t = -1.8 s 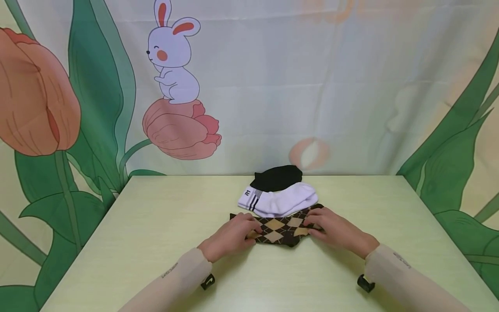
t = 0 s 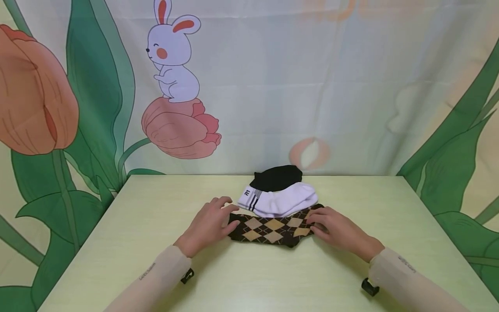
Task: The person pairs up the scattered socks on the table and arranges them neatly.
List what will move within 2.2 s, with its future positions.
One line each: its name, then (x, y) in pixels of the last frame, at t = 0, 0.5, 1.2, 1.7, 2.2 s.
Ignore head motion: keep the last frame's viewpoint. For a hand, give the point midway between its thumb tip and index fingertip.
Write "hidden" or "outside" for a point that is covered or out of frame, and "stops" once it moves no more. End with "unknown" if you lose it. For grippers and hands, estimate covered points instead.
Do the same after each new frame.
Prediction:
left hand: (235, 210) (222, 204) (211, 202) (206, 200) unknown

